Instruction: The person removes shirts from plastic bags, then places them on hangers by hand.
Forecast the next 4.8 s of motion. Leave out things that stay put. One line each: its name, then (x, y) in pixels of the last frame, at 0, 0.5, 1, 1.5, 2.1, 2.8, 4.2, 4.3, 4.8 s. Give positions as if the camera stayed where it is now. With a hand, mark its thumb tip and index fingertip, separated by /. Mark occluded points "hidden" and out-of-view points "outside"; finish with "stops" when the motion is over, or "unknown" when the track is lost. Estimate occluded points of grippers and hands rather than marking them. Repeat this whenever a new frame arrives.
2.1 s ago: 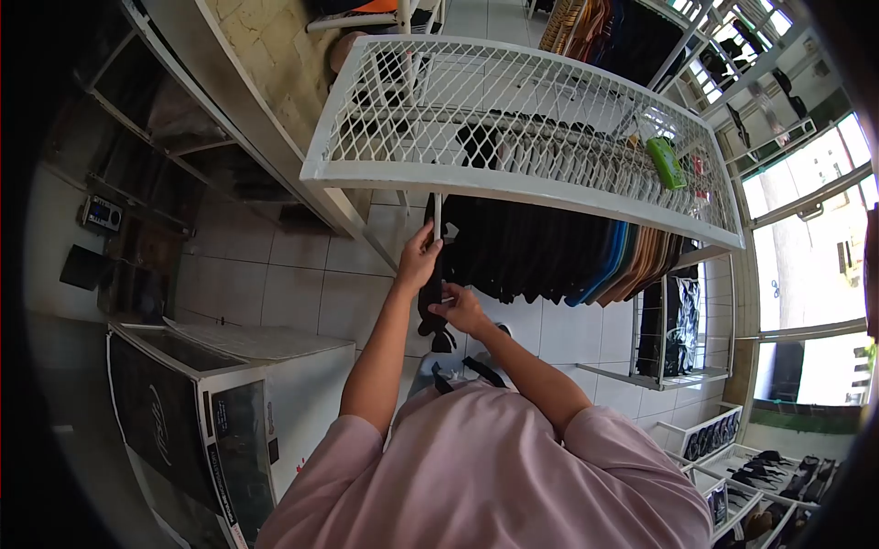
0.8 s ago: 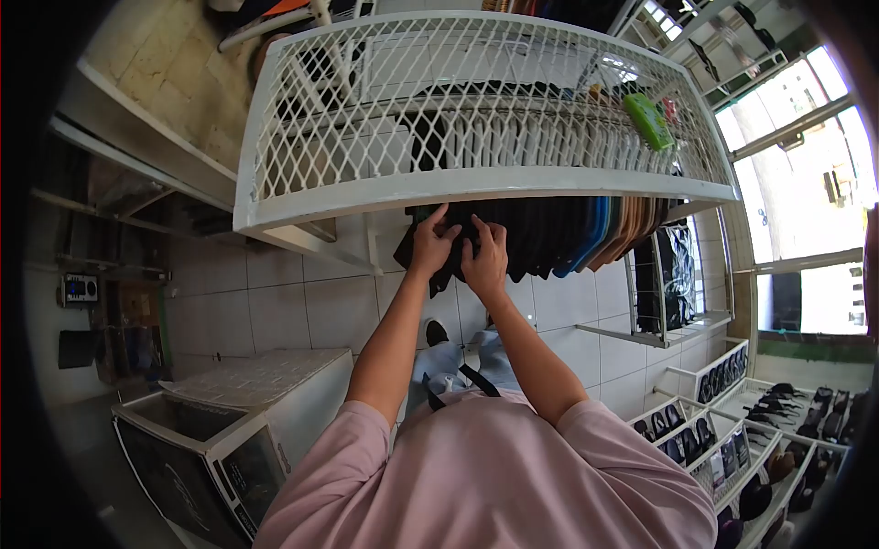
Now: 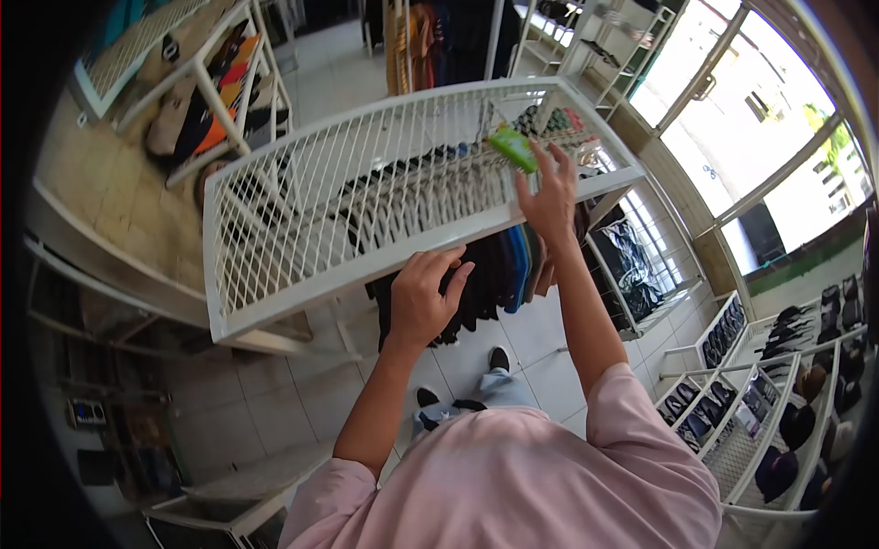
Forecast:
green wipes packet: (512, 148) (605, 137) stops
black Trslt plastic bag: (632, 279) (632, 279) (632, 279) (620, 270) (631, 268) (698, 202) (378, 207) (374, 208) (370, 192)
left hand: (468, 268)/(461, 249) (585, 193)/(575, 184) (645, 256)/(638, 250) (632, 288)/(629, 280) (636, 278)/(629, 274) (684, 207)/(679, 205) (390, 305)/(395, 325) (402, 301)/(404, 309) (283, 266)/(273, 262)
right hand: (524, 174)/(534, 143) (604, 150)/(615, 133) (656, 228)/(661, 223) (650, 266)/(657, 263) (650, 255)/(654, 263) (746, 232)/(739, 233) (441, 134)/(445, 114) (431, 126)/(438, 107) (471, 153)/(471, 153)

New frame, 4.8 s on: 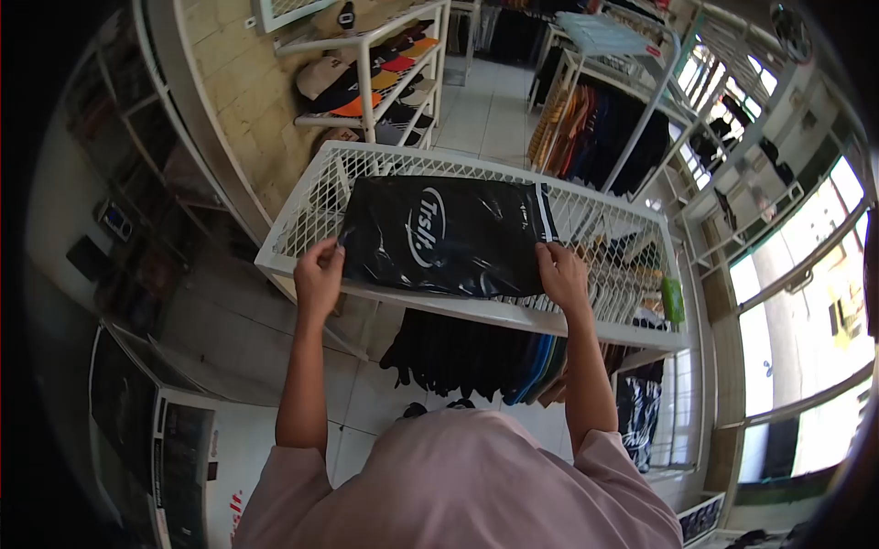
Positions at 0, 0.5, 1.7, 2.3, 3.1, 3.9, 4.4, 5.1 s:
black Trslt plastic bag: (442, 236) (453, 230) (435, 235) (351, 256) (368, 279) (349, 346) (203, 376) (120, 396)
left hand: (339, 249)/(334, 241) (338, 230)/(334, 230) (319, 223)/(318, 226) (238, 298)/(243, 297) (309, 354)/(322, 335) (294, 349)/(293, 338) (162, 410)/(149, 380) (107, 442)/(103, 442)
right hand: (536, 251)/(539, 251) (523, 272)/(531, 264) (542, 283)/(561, 274) (382, 295)/(394, 278) (434, 317)/(453, 281) (412, 347)/(408, 349) (229, 336)/(235, 336) (105, 348)/(109, 333)

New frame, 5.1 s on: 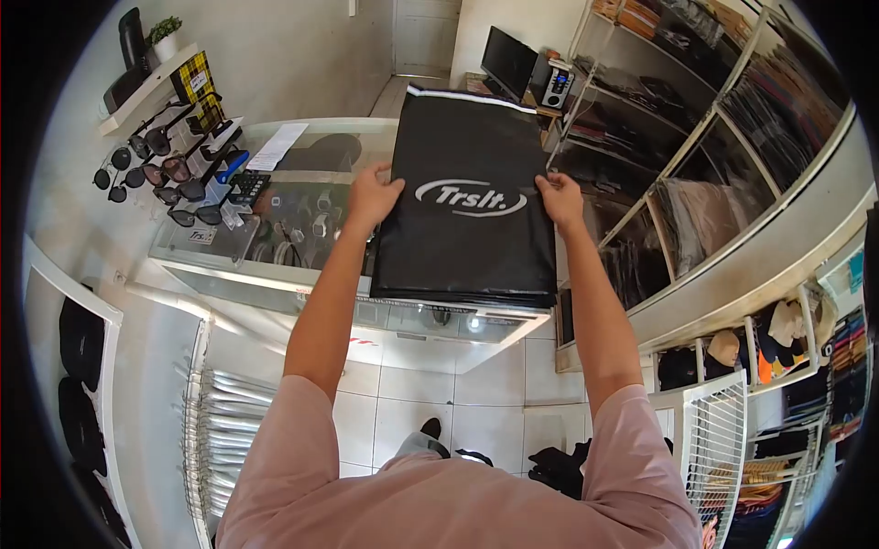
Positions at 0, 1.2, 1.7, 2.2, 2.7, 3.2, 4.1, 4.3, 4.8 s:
black Trslt plastic bag: (467, 196) (467, 215) (470, 216) (511, 230) stops
black T-shirt with pink-orange lettering: (709, 533) (709, 533) (709, 533) (709, 533) (709, 533) (709, 533) outside (666, 542) (659, 537)
left hand: (400, 182)/(388, 166) (433, 254)/(430, 229) (394, 268)/(384, 242) (543, 363)/(548, 338) (664, 530)/(674, 523) outside outside/(681, 546) (680, 537)/(682, 528) (710, 531)/(704, 528)
right hand: (536, 178)/(548, 176) (486, 258)/(514, 233) (522, 284)/(552, 266) (615, 393)/(638, 381) outside outside outside outside outside

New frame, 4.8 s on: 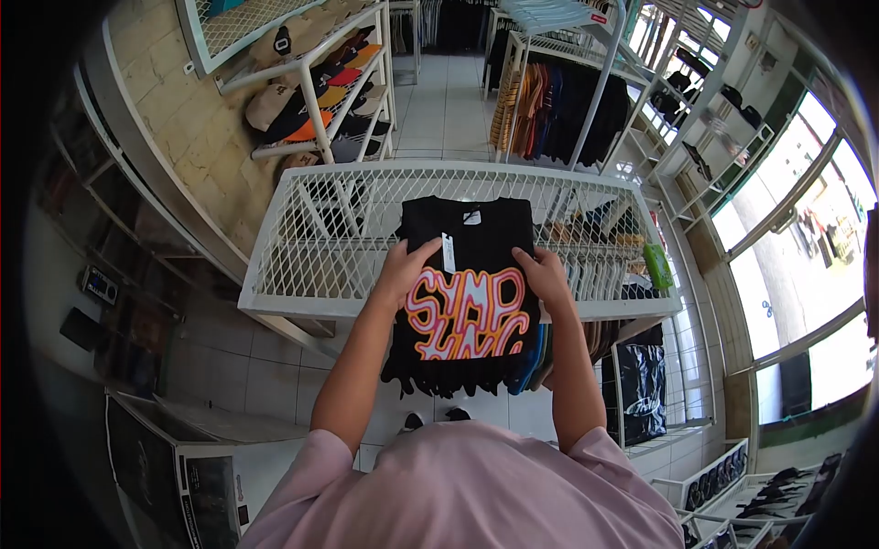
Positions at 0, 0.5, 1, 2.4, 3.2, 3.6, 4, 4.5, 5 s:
black T-shirt with pink-orange lettering: (467, 285) (475, 205) (470, 230) (474, 251) (472, 272) (475, 273) (459, 265) (457, 264) (478, 261)
left hand: (436, 240)/(436, 244) (420, 135)/(417, 118) (427, 300)/(400, 236) (422, 249)/(396, 220) (422, 296)/(405, 256) (535, 215)/(517, 205) (489, 190)/(480, 192) (469, 195)/(465, 195) (443, 182)/(441, 185)
right hand: (517, 251)/(521, 255) (547, 145)/(540, 144) (517, 281)/(549, 244) (526, 245)/(547, 230) (533, 327)/(558, 310) (509, 332)/(525, 329) (472, 348)/(483, 317) (482, 199)/(489, 202) (555, 155)/(564, 153)

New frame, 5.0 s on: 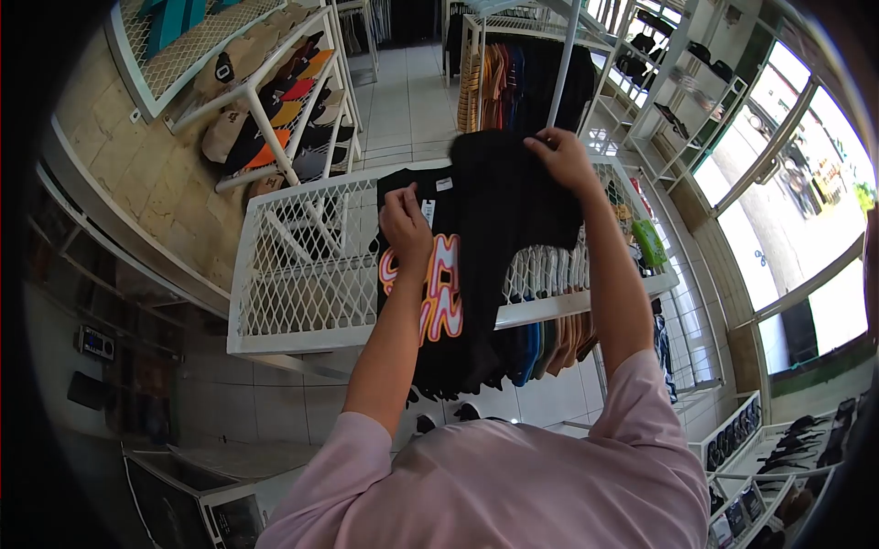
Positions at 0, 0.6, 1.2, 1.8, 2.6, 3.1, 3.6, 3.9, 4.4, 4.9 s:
black T-shirt with pink-orange lettering: (460, 268) (466, 273) (451, 285) (450, 282) (499, 267) (495, 266) (485, 263) (448, 262) (444, 280) (444, 292)
left hand: (410, 191)/(409, 193) (409, 210)/(391, 198) (391, 359)/(375, 354) (413, 368)/(396, 357) (461, 204)/(456, 196) (463, 191)/(450, 190) (392, 152)/(395, 160) (311, 143)/(300, 146) (379, 342)/(362, 357) (331, 362)/(334, 348)
right hand: (527, 143)/(536, 139) (559, 159)/(568, 154) (478, 233)/(487, 217) (381, 203)/(387, 200) (507, 202)/(521, 192) (510, 197)/(526, 193) (518, 187)/(525, 194) (513, 191)/(524, 194) (567, 303)/(571, 305) (559, 321)/(554, 325)

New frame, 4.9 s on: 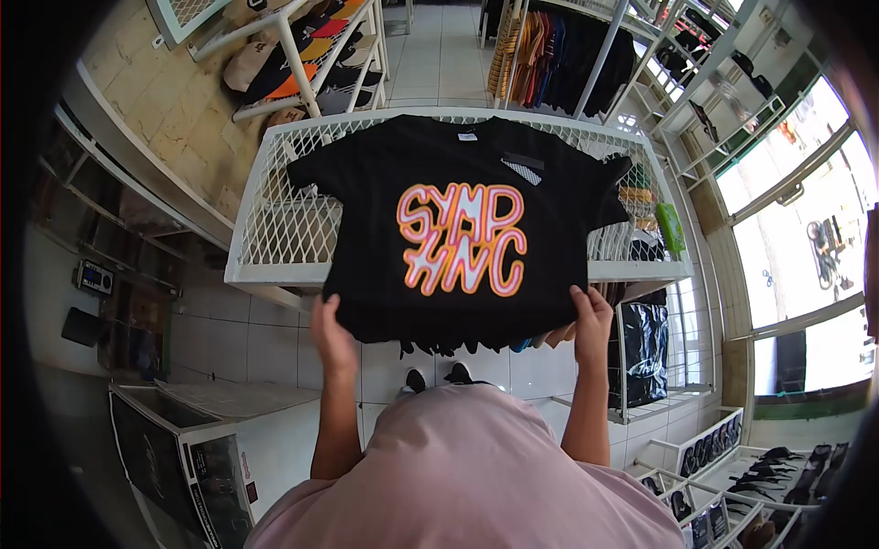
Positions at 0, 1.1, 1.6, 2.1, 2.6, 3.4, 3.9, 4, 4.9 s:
black T-shirt with pink-orange lettering: (461, 236) (473, 261) (471, 243) (466, 170) (460, 198) (460, 189) (462, 193) (460, 201) (454, 215)
left hand: (332, 297)/(337, 283) (363, 287)/(373, 268) (361, 203)/(360, 185) (354, 80)/(349, 84) (372, 145)/(367, 153) (362, 188)/(359, 191) (306, 233)/(294, 205) (311, 264)/(302, 249) (377, 377)/(363, 367)
right hand: (574, 285)/(568, 289) (602, 260)/(593, 254) (623, 191)/(603, 199) (594, 87)/(575, 97) (555, 145)/(557, 150) (562, 179)/(581, 165) (625, 229)/(632, 201) (608, 265)/(621, 235) (469, 349)/(460, 336)

